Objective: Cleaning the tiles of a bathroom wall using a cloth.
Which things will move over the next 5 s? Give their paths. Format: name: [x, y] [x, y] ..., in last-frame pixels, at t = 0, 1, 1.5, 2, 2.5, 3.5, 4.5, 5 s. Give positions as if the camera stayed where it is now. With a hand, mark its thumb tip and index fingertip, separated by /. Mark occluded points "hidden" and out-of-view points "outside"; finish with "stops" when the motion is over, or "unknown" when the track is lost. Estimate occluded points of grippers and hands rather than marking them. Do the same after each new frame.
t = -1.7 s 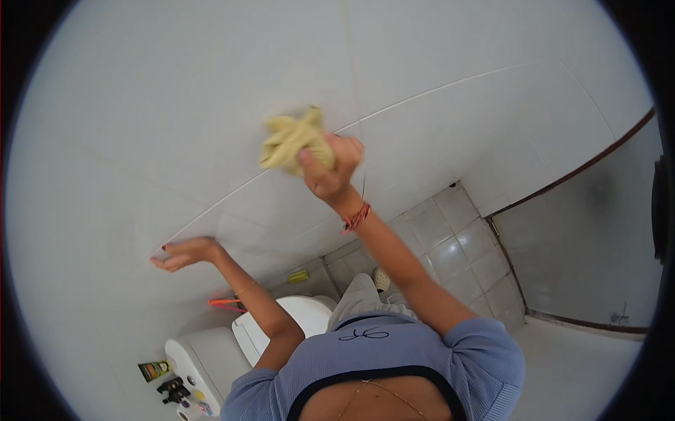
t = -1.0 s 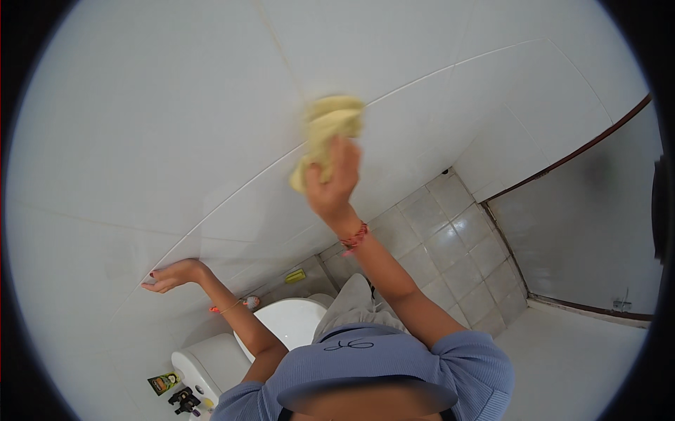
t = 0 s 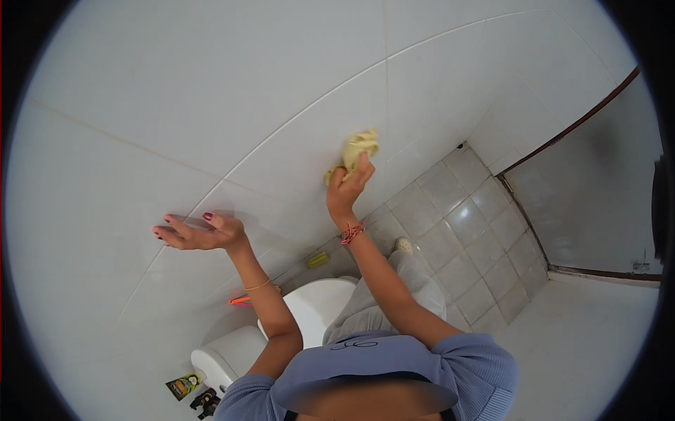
yellow cloth: [356, 153] [402, 165] [368, 197] [338, 199] [381, 117] [432, 147] [464, 97] [368, 59]
left hand: [201, 214]/[164, 214] [192, 220]/[154, 224] [198, 225]/[159, 229] [199, 226]/[164, 223] [265, 196]/[246, 171] [316, 174]/[311, 143] [327, 148]/[327, 131] [300, 138]/[271, 123]
right hand: [338, 170]/[354, 151] [405, 163]/[414, 160] [380, 186]/[376, 185] [328, 211]/[332, 197] [369, 136]/[385, 114] [429, 146]/[435, 149] [450, 101]/[464, 95] [391, 65]/[395, 44]

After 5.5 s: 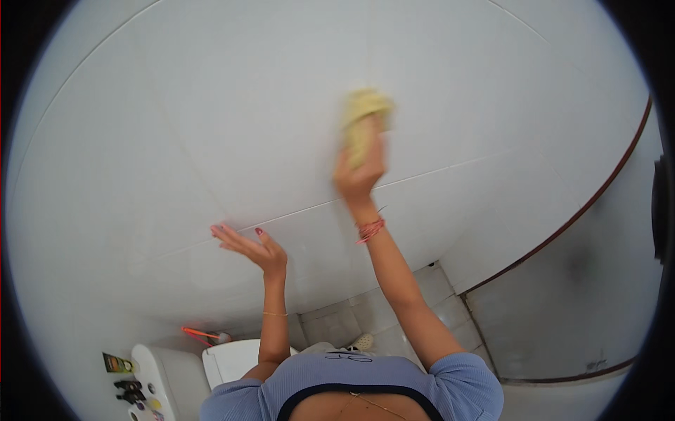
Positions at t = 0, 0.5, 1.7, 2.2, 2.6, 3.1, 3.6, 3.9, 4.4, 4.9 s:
yellow cloth: [364, 121] [257, 55] [213, 82] [280, 131] [511, 44] [459, 65] [373, 121] [493, 89] [338, 201] [504, 151]
left hand: [256, 230]/[219, 226] [227, 251]/[198, 254] [196, 281]/[189, 270] [265, 248]/[269, 235] [275, 240]/[277, 230] [282, 231]/[282, 225] [277, 223]/[283, 223] stops
right hand: [354, 150]/[369, 131] [248, 98]/[254, 56] [239, 104]/[214, 92] [308, 133]/[285, 126] [491, 47]/[510, 34] [457, 85]/[461, 71] [382, 130]/[379, 117] [484, 105]/[497, 90] [350, 201]/[340, 197] [501, 149]/[515, 145]

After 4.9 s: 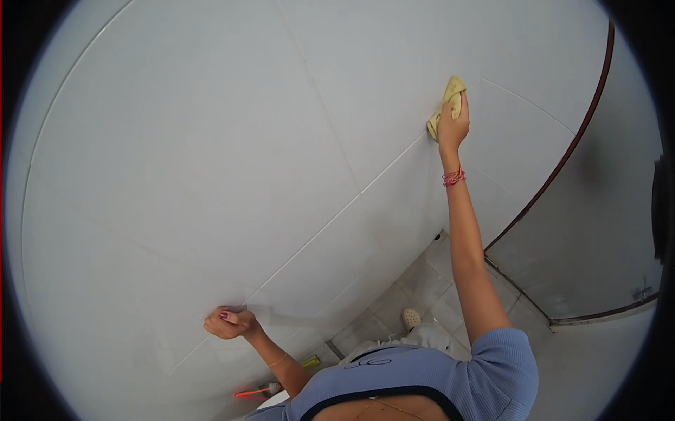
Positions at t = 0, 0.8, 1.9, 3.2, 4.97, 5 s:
yellow cloth: [448, 105] [376, 246] [364, 152] [423, 108] [454, 180] [455, 188]
left hand: [222, 313]/[226, 310] [225, 314]/[231, 299] [251, 286]/[248, 275] [324, 227]/[319, 220] [363, 237]/[362, 229] [366, 237]/[365, 229]
right hand: [443, 105]/[460, 89] [370, 245]/[383, 236] [363, 168]/[380, 147] [418, 119]/[433, 101] [454, 178]/[462, 170] [452, 186]/[459, 179]

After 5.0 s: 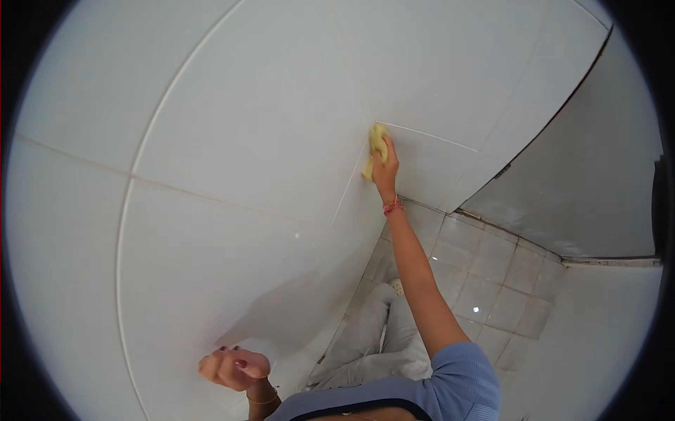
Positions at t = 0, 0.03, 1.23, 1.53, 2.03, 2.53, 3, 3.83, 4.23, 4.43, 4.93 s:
yellow cloth: [376, 147] [383, 157] [347, 191] [375, 207] [279, 236] [335, 242] [115, 107] outside [31, 214] hidden hidden
left hand: [227, 354]/[222, 343] [232, 350]/[226, 339] [243, 339]/[237, 327] [256, 342]/[248, 332] [204, 378]/[201, 369] [212, 350]/[207, 347] [183, 343]/[180, 331] [162, 343]/[151, 330] [161, 337]/[149, 325] [169, 322]/[155, 311] [171, 325]/[160, 312]
right hand: [375, 145]/[382, 128] [377, 155]/[385, 140] [346, 195]/[358, 179] [375, 207]/[386, 199] [279, 250]/[293, 225] [337, 229]/[348, 229] [138, 140]/[111, 86] outside unknown

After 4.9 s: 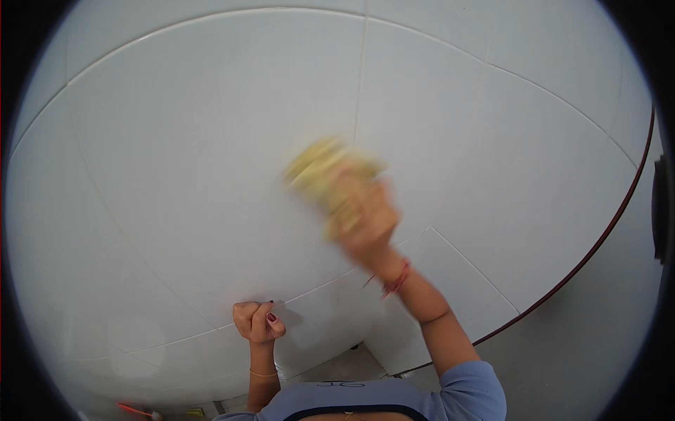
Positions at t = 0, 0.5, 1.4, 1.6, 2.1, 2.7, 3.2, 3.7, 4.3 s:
yellow cloth: [333, 179] [221, 157] [460, 37] [459, 15] [257, 89] [204, 320] [204, 336] [352, 109] [432, 115]
left hand: [272, 313]/[270, 303] [277, 311]/[274, 300] [277, 308]/[275, 300] [283, 306]/[281, 299] [220, 329]/[218, 319] [155, 380]/[154, 371] [142, 379]/[141, 370] [156, 347]/[156, 338] [184, 341]/[185, 330]
right hand: [353, 196]/[355, 165] [266, 167]/[240, 120] [458, 34]/[469, 24] [459, 4]/outside [259, 120]/[264, 86] [225, 312]/[201, 313] [221, 330]/[197, 330] [345, 137]/[365, 101] [426, 123]/[444, 98]

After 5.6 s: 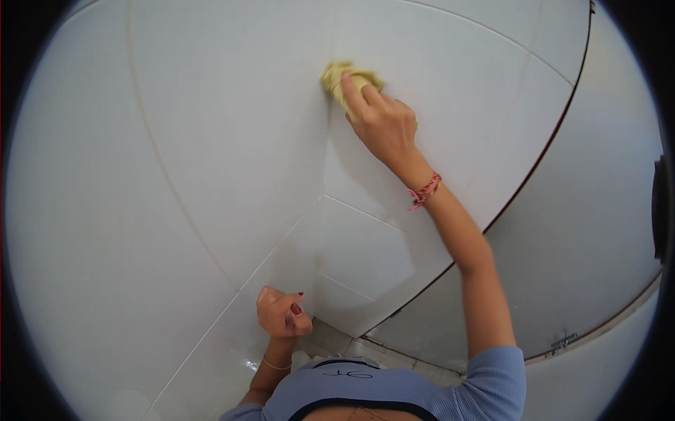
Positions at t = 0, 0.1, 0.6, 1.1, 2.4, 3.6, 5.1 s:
yellow cloth: [351, 85] [360, 78] [399, 61] [528, 36] [609, 103] [400, 198] [450, 235]
left hand: [297, 305]/[300, 296] [313, 299]/[318, 290] [331, 288]/[336, 280] [330, 285]/[331, 275] [342, 261]/[348, 256] [308, 294]/[307, 286] [291, 325]/[283, 314]
right hand: [367, 95]/[356, 68] [392, 86]/[374, 62] [396, 85]/[394, 50] [515, 24]/outside [611, 79]/[616, 59] [417, 215]/[403, 196] [458, 243]/[448, 230]

